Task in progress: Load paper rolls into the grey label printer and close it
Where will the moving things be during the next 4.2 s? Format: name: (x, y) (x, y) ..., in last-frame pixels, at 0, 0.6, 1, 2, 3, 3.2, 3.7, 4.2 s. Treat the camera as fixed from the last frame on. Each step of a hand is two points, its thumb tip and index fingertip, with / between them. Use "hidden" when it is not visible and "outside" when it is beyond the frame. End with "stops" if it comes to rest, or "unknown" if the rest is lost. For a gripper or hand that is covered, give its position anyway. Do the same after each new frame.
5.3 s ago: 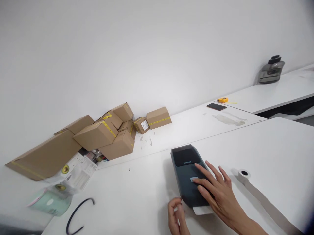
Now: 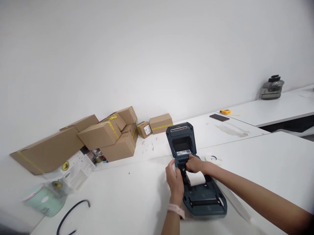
left hand: (179, 171)/(176, 163) (202, 197)/(206, 198) (206, 212)/(212, 217) (211, 221)/(200, 203) (200, 221)/(209, 222) (207, 230)/(200, 216) (185, 202)/(176, 187) (171, 166)/(168, 161)
right hand: (185, 174)/(183, 169) (194, 182)/(190, 178) (184, 140)/(180, 138) (220, 208)/(206, 192) (225, 210)/(212, 192) (215, 203)/(205, 189) (213, 198)/(204, 184) (203, 153)/(197, 139)

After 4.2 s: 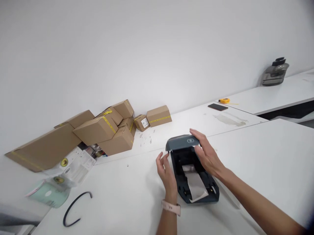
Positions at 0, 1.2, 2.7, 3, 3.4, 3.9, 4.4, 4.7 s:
grey label printer: (192, 171) (189, 166) (190, 166) (190, 166) (188, 164) (188, 165) (191, 167) (192, 171)
large white paper roll: (207, 151) (207, 151) (198, 149) (183, 162) (184, 162) (187, 163) stops
small white paper roll: hidden (188, 167) hidden hidden hidden hidden hidden (229, 164)
left hand: (165, 158)/(163, 153) (173, 158)/(170, 150) (174, 158)/(170, 151) (173, 158)/(169, 151) (172, 158)/(169, 152) (173, 157)/(175, 154) (170, 158)/(166, 154) (167, 177)/(164, 170)
right hand: (195, 146)/(190, 131) (189, 171)/(186, 168) (202, 154)/(196, 149) (190, 172)/(178, 160) (188, 173)/(178, 160) (175, 143)/(176, 145) (189, 124)/(183, 130) (208, 175)/(198, 174)

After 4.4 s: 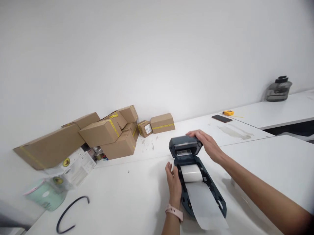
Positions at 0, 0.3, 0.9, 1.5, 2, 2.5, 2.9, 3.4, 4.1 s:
grey label printer: (197, 178) (199, 182) (198, 184) (198, 185) (198, 185) (198, 185) (198, 184) (200, 183) (197, 177)
left hand: (175, 166)/(171, 163) (172, 186)/(168, 179) (186, 193)/(178, 185) (199, 223)/(204, 234) (208, 220)/(214, 234) (182, 204)/(176, 192) (184, 201)/(174, 188) (178, 192)/(172, 181) (181, 166)/(177, 161)
right hand: (197, 133)/(190, 138) (215, 187)/(205, 185) (216, 192)/(212, 177) (222, 197)/(207, 186) (218, 197)/(206, 187) (206, 197)/(198, 189) (227, 197)/(215, 179) (224, 195)/(215, 174) (188, 127)/(189, 120)

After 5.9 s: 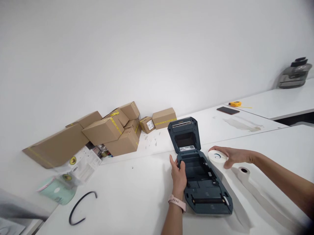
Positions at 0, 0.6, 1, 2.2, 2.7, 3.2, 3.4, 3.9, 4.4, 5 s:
grey label printer: (199, 171) (199, 170) (199, 170) (199, 171) (199, 171) (199, 171) (199, 171) (200, 172) (201, 180) (201, 178)
small white paper roll: (243, 174) (219, 173) (201, 172) (196, 168) (197, 175) stops
left hand: (182, 161)/(170, 156) (181, 161)/(173, 156) (181, 161)/(173, 156) (196, 186)/(196, 175) (206, 201)/(212, 205) (205, 213)/(216, 220) (205, 216)/(217, 222) (207, 220)/(217, 225) (211, 224)/(214, 220) (199, 216)/(197, 200)

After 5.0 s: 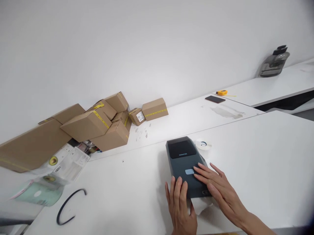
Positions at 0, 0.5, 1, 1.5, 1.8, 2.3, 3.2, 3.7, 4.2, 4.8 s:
grey label printer: (188, 168) (189, 169) (189, 169) (189, 167) (189, 167) (187, 161) stops
large white paper roll: (203, 148) (203, 148) (203, 148) (203, 148) (203, 148) (203, 148) (203, 148) (203, 148) (203, 148) (214, 143)
small white paper roll: (185, 165) (185, 165) (185, 165) (185, 165) (185, 165) (185, 165) (184, 166) (203, 165) (222, 164) hidden
left hand: (186, 203)/(185, 189) (201, 203)/(203, 217) unknown
right hand: (209, 189)/(196, 177) (214, 195)/(202, 181) (196, 184)/(188, 175) (211, 177)/(205, 157) (195, 132)/(186, 122) (188, 118)/(184, 113) (185, 168)/(183, 166) unknown

